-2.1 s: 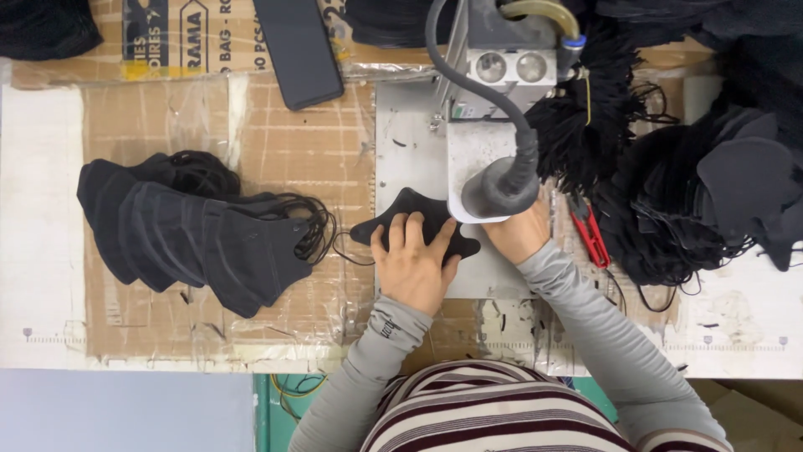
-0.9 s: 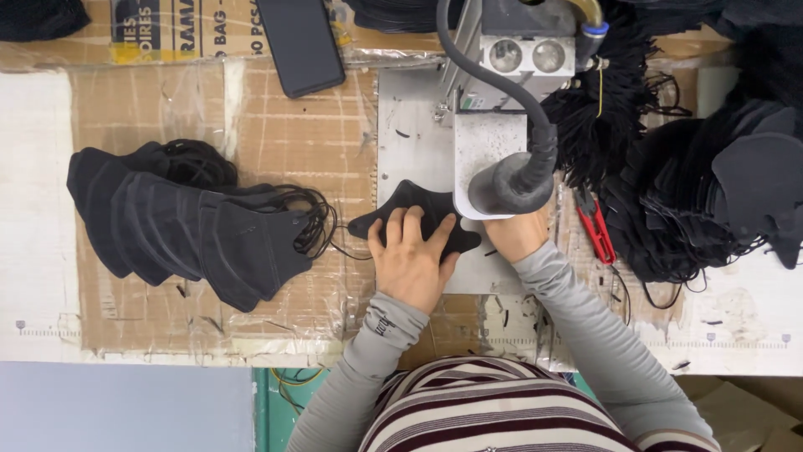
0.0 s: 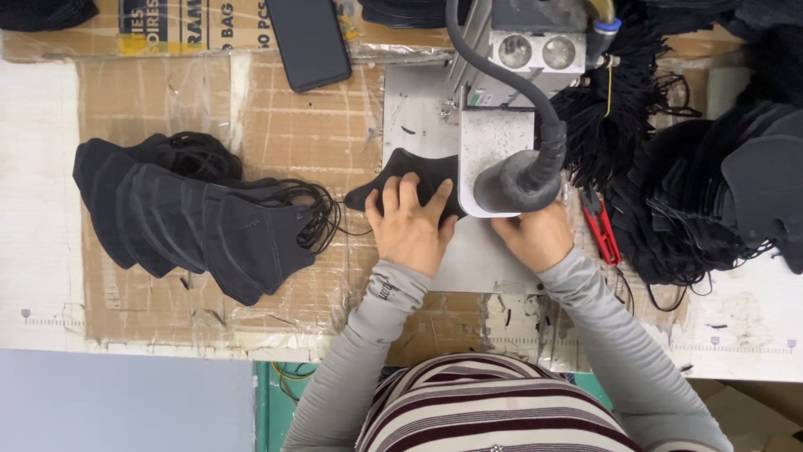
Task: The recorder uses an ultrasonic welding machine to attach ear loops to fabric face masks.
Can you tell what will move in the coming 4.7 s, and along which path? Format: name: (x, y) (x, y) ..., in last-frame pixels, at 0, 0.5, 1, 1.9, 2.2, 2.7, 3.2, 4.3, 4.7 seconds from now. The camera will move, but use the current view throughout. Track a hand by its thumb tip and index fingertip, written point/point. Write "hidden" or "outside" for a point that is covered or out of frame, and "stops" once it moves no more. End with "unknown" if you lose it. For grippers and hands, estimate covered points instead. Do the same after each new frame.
black fabric face mask: (412, 186) (410, 180) (409, 175) (267, 244) (231, 235) (232, 228) stops
black fabric face mask: (765, 182) (765, 182) (765, 182) (765, 182) (765, 182) (765, 182) (765, 182) (607, 274) (515, 269)
black elastic ear loop: hidden hidden hidden (341, 218) (311, 210) hidden hidden hidden hidden
left hand: (452, 221)/(447, 182) (455, 212)/(447, 178) (456, 206)/(448, 173) (284, 260)/(244, 233) (265, 252)/(213, 234) (267, 254)/(220, 236) unknown
right hand: (495, 214)/(499, 195) (481, 210)/(490, 188) (484, 200)/(491, 189) unknown

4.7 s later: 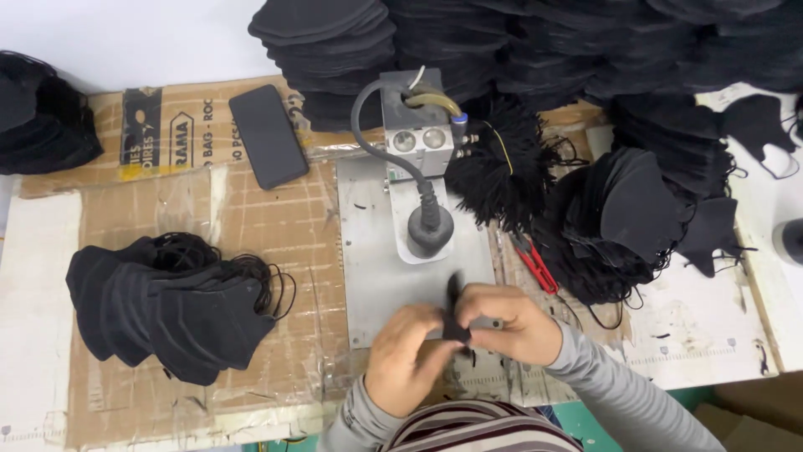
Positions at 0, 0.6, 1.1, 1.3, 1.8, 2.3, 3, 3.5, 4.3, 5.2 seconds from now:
black fabric face mask: (457, 321) (407, 298) (391, 286) (390, 285) (388, 281) (387, 278) (372, 259) (370, 254) (320, 292) (263, 315)
black fabric face mask: (642, 203) (642, 203) (642, 203) (642, 203) (642, 203) (642, 203) (642, 203) (642, 203) hidden (451, 305)
black elastic ear loop: hidden hidden hidden (498, 194) hidden hidden hidden hidden (384, 283) (321, 285)
left hand: (449, 346)/(437, 320) (428, 320)/(407, 289) (413, 307)/(408, 273) (422, 305)/(407, 271) (421, 302)/(406, 267) (419, 299)/(404, 264) (412, 280)/(391, 245) (410, 275)/(390, 241) (308, 312)/(291, 280) (421, 337)/(424, 320)
right hand: (474, 337)/(471, 322) (491, 180)/(490, 175) (493, 181)/(493, 175) (491, 200)/(492, 197) (443, 269)/(443, 254) (436, 263)/(440, 249) (448, 275)/(446, 259) (440, 265)/(441, 249) unknown

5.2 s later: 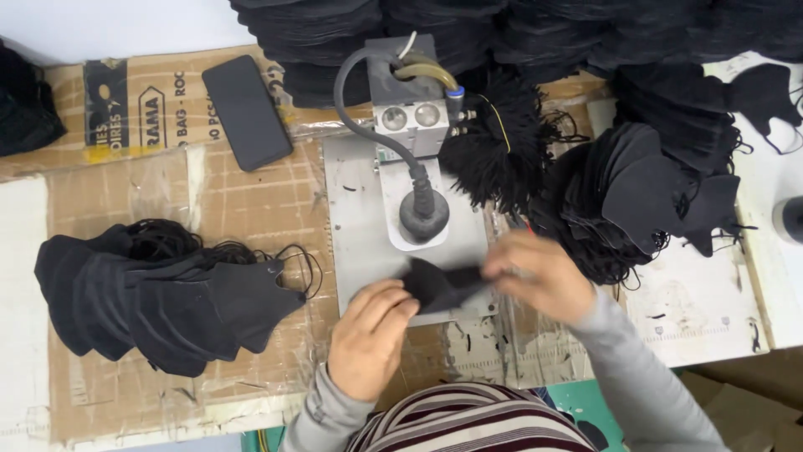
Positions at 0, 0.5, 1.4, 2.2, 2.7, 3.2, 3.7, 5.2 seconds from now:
black fabric face mask: (442, 286) (391, 276) (376, 263) (364, 242) (361, 239) (363, 280) (267, 299) (272, 307)
black fabric face mask: (650, 201) (650, 201) (650, 201) (650, 201) (650, 201) (650, 201) hidden (385, 266)
black elastic ear loop: hidden (491, 165) hidden hidden hidden (413, 276) (330, 288) hidden
left hand: (411, 321)/(415, 303) (413, 292)/(402, 273) (413, 283)/(399, 246) (404, 260)/(385, 223) (402, 256)/(382, 219) (356, 295)/(344, 257) (290, 309)/(261, 288) (420, 290)/(406, 253)
right hand: (491, 287)/(491, 276) (487, 173)/(487, 167) (438, 239)/(434, 229) (440, 250)/(440, 236) (437, 242)/(436, 229) (607, 246)/(630, 218) unknown

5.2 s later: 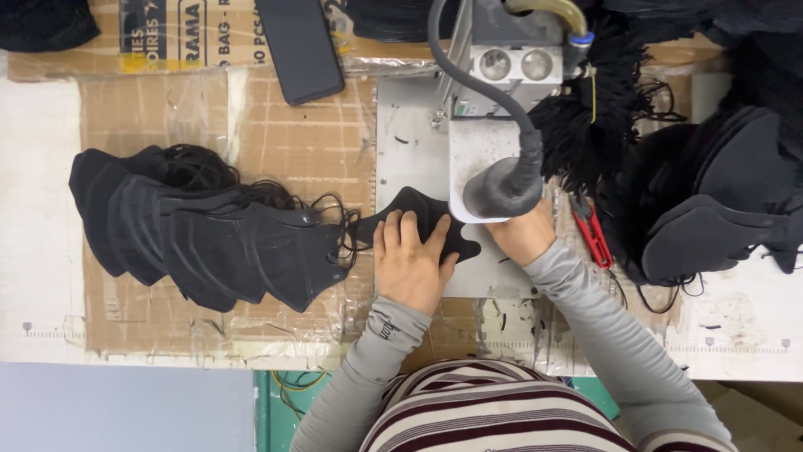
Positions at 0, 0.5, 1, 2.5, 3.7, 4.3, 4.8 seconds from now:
black fabric face mask: (415, 223) (412, 222) (411, 218) (402, 186) (246, 240) (255, 253) (255, 253)
left hand: (455, 257)/(445, 215) (452, 255)/(443, 213) (452, 251)/(441, 208) (449, 220)/(430, 174) (259, 250)/(210, 239) (291, 267)/(246, 258) (384, 271)/(371, 245)
right hand: (485, 211)/(486, 197) (484, 211)/(485, 192) (482, 210)/(484, 193) (472, 211)/(482, 191) (707, 269)/(730, 230) (721, 251)/(740, 224) (675, 253)/(694, 202)

